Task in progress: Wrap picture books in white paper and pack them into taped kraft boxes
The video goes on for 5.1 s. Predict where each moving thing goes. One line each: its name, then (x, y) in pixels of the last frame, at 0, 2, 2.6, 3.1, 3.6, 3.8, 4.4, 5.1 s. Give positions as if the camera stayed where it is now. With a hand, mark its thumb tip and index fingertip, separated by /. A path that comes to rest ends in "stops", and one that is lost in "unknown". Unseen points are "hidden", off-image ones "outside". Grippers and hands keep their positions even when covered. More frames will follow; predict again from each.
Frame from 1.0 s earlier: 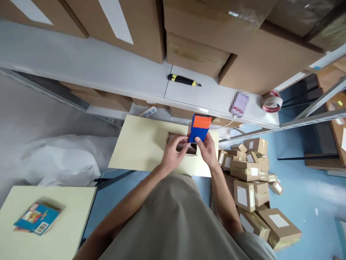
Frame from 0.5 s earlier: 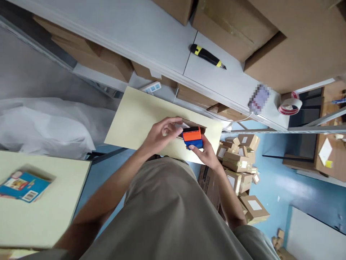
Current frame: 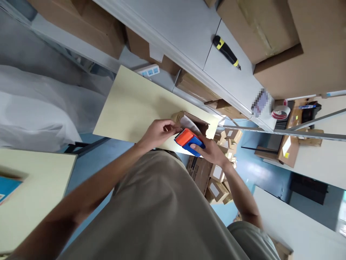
orange and blue tape dispenser: (190, 142) (192, 130) (202, 135) (201, 135) (200, 121) (201, 119) (207, 126) (211, 131)
small kraft box with white labels: (190, 124) hidden (188, 131) (185, 127) (193, 128) (194, 128) (190, 128) (188, 131)
right hand: (189, 145)/(193, 144) (184, 129)/(203, 134) (196, 133)/(214, 142) (194, 135)/(212, 140) (195, 123)/(208, 122) (195, 121)/(206, 117) (200, 129)/(210, 124) (204, 134)/(214, 129)

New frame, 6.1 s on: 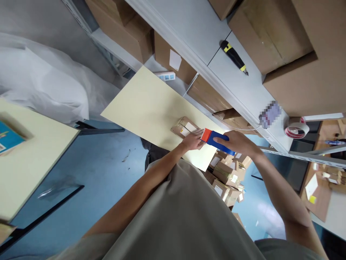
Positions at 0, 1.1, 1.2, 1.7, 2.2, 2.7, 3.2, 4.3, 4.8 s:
orange and blue tape dispenser: (217, 141) (212, 146) (212, 146) (214, 147) (211, 146) (223, 156) (211, 147) (193, 137) (182, 157)
small kraft box with white labels: (187, 131) (188, 133) (188, 133) (189, 134) (192, 133) (191, 133) (190, 134) (173, 118) (173, 118)
left hand: (205, 145)/(207, 140) (196, 151)/(200, 150) (196, 151)/(200, 151) (197, 154)/(200, 155) (198, 134)/(203, 127) (198, 134)/(201, 126) (197, 136)/(199, 128) (160, 122)/(159, 119) (163, 143)/(163, 141)
right hand: (210, 139)/(227, 147) (208, 142)/(213, 150) (208, 142)/(213, 150) (208, 143)/(213, 151) (206, 141)/(210, 147) (219, 153)/(223, 161) (209, 147)/(209, 150) (196, 137)/(190, 140) (182, 159)/(180, 161)

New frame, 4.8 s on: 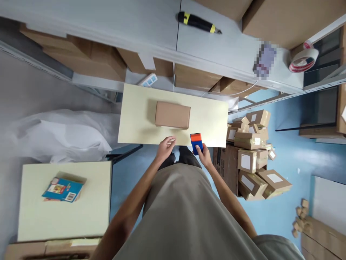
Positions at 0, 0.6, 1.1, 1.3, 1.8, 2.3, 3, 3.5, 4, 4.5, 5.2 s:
orange and blue tape dispenser: (197, 143) (194, 161) (201, 156) (210, 152) (202, 134) (201, 131) (202, 132) (197, 135) (214, 120) (199, 129) (218, 130)
small kraft box with white labels: (172, 115) (172, 115) (172, 115) (172, 115) (172, 115) (172, 115) (174, 113) (186, 110) (186, 111) (186, 118) (183, 121)
left hand: (175, 140)/(175, 138) (186, 153)/(186, 149) (191, 151)/(189, 151) (183, 147)/(182, 146) (179, 132)/(178, 131) (177, 129)/(175, 130) (185, 119)/(182, 123) (191, 119)/(182, 113) (190, 120)/(181, 113) (190, 120)/(177, 107) (198, 124)/(186, 110)
right hand: (197, 145)/(197, 147) (194, 167)/(198, 160) (204, 160)/(205, 151) (211, 155)/(213, 149) (203, 137)/(206, 131) (200, 135)/(204, 129) (199, 137)/(202, 132) (196, 140)/(197, 136) (213, 124)/(214, 121) (202, 133)/(198, 130) (218, 134)/(217, 130)

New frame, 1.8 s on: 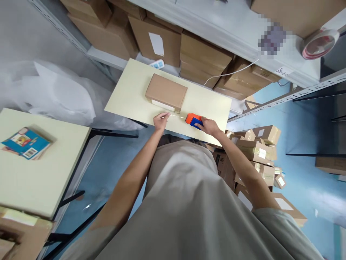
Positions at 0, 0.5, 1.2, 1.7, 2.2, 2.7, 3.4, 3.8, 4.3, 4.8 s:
orange and blue tape dispenser: (196, 121) (195, 119) (195, 121) (189, 122) (212, 111) (193, 117) (215, 124) (198, 121) (209, 127) (200, 121)
small kraft box with white labels: (166, 93) (166, 93) (169, 91) (183, 93) (183, 96) (182, 103) (177, 104) (175, 107) (175, 109) (172, 109)
left hand: (170, 113)/(169, 113) (168, 110)/(167, 112) (179, 99)/(175, 104) (185, 102)/(177, 94) (184, 103)/(177, 95) (185, 103)/(174, 89) (193, 110)/(182, 93) (189, 121)/(190, 107) (185, 127)/(190, 119) (185, 128)/(190, 120)
right hand: (195, 124)/(201, 120) (193, 122)/(199, 118) (191, 124)/(197, 121) (186, 126)/(189, 124) (210, 115)/(212, 112) (196, 121)/(192, 118) (214, 127)/(215, 125) (201, 123)/(198, 120) (209, 130)/(209, 126) (198, 124)/(199, 124)

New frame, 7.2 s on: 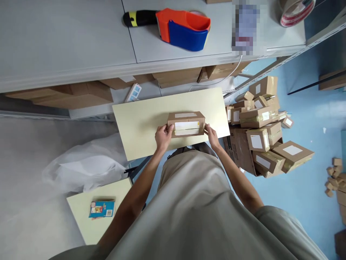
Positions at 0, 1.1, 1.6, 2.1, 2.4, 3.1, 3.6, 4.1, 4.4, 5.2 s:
small kraft box with white labels: (186, 124) (186, 130) (196, 133) (230, 130) (281, 124) (313, 135) (332, 145) hidden hidden hidden
left hand: (171, 126)/(171, 128) (171, 129)/(173, 131) (182, 135)/(182, 135) (205, 133)/(202, 131) (245, 128)/(239, 127) (282, 153)/(279, 155) (251, 145)/(246, 142) (157, 216)/(162, 200) (130, 244)/(138, 223) (108, 217)/(108, 214)
right hand: (208, 124)/(200, 124) (202, 125)/(198, 127) (211, 130)/(211, 137) (234, 128)/(230, 133) (278, 125)/(269, 124) (299, 136)/(292, 135) (255, 139)/(246, 137) (164, 207)/(162, 200) (126, 228)/(129, 219) (105, 207)/(108, 202)

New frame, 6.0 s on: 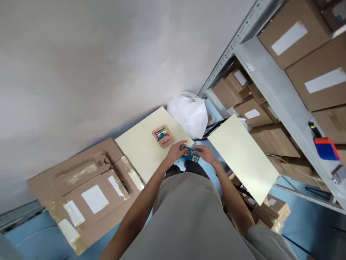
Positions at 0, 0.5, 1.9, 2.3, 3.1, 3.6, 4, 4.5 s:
picture book with blue back and cartoon cover: (191, 153) (245, 146) (279, 152) (267, 152) (280, 148) (283, 160) (285, 150) (283, 158)
left hand: (186, 148)/(187, 143) (247, 149)/(239, 146) (293, 156)/(279, 153) (280, 156)/(278, 156) (289, 151)/(281, 144) (294, 152)/(295, 152) (294, 157)/(286, 154) (301, 159)/(286, 154)
right hand: (193, 150)/(192, 149) (261, 150)/(261, 143) (300, 159)/(285, 152) (272, 157)/(272, 150) (294, 160)/(284, 154) (304, 164)/(297, 162) (298, 163)/(294, 160) (304, 166)/(290, 166)

